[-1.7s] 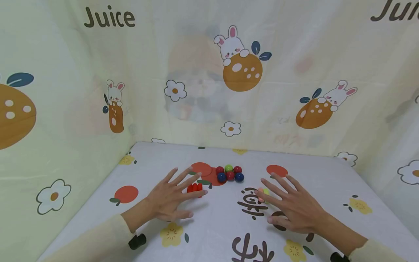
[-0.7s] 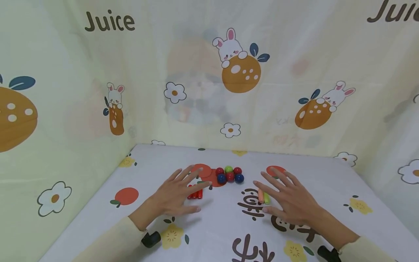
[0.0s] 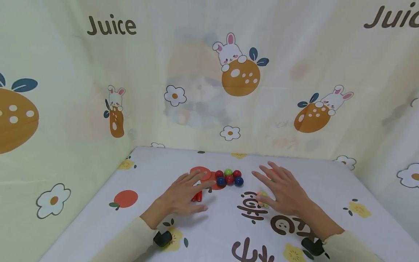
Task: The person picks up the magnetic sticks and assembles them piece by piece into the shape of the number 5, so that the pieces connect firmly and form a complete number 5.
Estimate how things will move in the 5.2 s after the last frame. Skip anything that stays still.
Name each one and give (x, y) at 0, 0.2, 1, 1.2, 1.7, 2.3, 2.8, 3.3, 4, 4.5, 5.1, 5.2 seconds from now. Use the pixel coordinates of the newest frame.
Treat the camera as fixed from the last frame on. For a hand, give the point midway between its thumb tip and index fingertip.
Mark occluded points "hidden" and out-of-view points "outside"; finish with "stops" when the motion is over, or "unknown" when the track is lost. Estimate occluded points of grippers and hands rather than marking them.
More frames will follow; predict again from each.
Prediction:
blue magnetic ball: (239, 182) (239, 182) (239, 182) (239, 182) (239, 182) (239, 181) (239, 182) (238, 183) (238, 188) (237, 194) stops
red magnetic stick: (200, 195) (200, 195) (200, 195) (200, 195) (200, 195) (200, 194) (202, 192) (202, 186) (208, 184) (212, 186) (218, 188) (219, 190)
left hand: (218, 192) (218, 190) (216, 187) (215, 187) (210, 191) (210, 194) (212, 192) (212, 185) (219, 183) (222, 185) (226, 188) (227, 188)
right hand: (261, 183) (257, 181) (247, 177) (246, 177) (243, 177) (241, 180) (242, 182) (241, 181) (242, 186) (240, 192) stops

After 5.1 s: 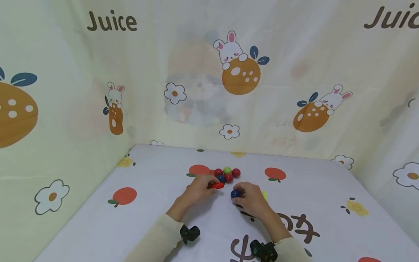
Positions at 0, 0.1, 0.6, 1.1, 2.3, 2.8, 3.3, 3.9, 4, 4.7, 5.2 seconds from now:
red magnetic stick: (217, 186) (218, 188) (222, 190) stops
left hand: (225, 186) (226, 187) (230, 190) (232, 192) (232, 193) (232, 192) (227, 190) (223, 181) (223, 179) (230, 178) (230, 178)

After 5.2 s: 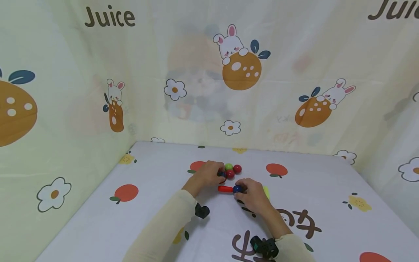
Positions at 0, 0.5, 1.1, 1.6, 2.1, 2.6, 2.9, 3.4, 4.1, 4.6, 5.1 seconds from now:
blue magnetic ball: (222, 175) (221, 175) (218, 177) (216, 180) (214, 183) stops
left hand: (231, 175) (230, 175) (228, 177) (226, 179) (225, 183) (225, 186) (225, 186) (225, 185) (223, 184) (214, 184) (208, 185)

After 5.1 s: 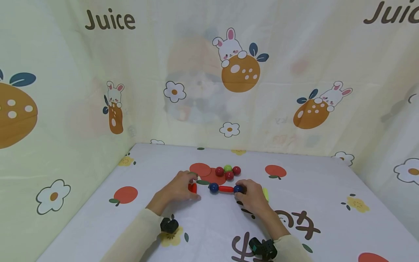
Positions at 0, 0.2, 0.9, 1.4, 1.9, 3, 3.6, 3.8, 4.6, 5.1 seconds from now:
red magnetic stick: (194, 188) (194, 189) (199, 187) (204, 190) (207, 192) (211, 195) (215, 197) stops
left hand: (207, 187) (205, 189) (209, 189) (214, 192) (218, 192) (222, 195) (223, 195) (224, 196) (227, 199) (227, 196)

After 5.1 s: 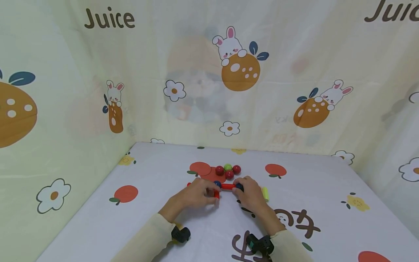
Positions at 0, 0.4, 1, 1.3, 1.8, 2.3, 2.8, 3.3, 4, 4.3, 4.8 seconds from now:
red magnetic ball: (219, 170) (219, 170) (219, 170) (219, 170) (219, 170) (220, 170) (218, 171) (216, 170) (219, 177) (220, 184) (220, 196)
left hand: (227, 195) (226, 186) (231, 178) (230, 174) (225, 169) (229, 168) (227, 169) (226, 169) (230, 177) (231, 184) (230, 196)

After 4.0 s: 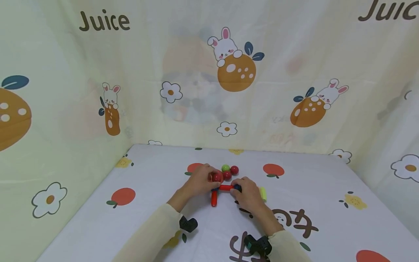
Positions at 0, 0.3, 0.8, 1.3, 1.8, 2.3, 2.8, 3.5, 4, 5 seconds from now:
red magnetic ball: (216, 178) (217, 185) (218, 197) (217, 205) (214, 208) stops
left hand: (227, 178) (229, 184) (227, 197) (226, 205) (224, 208) (226, 209) (226, 209) (222, 204) stops
right hand: (236, 186) (237, 186) (236, 186) (237, 186) (237, 186) (237, 186) (236, 186) (240, 179) (256, 180) (258, 197)

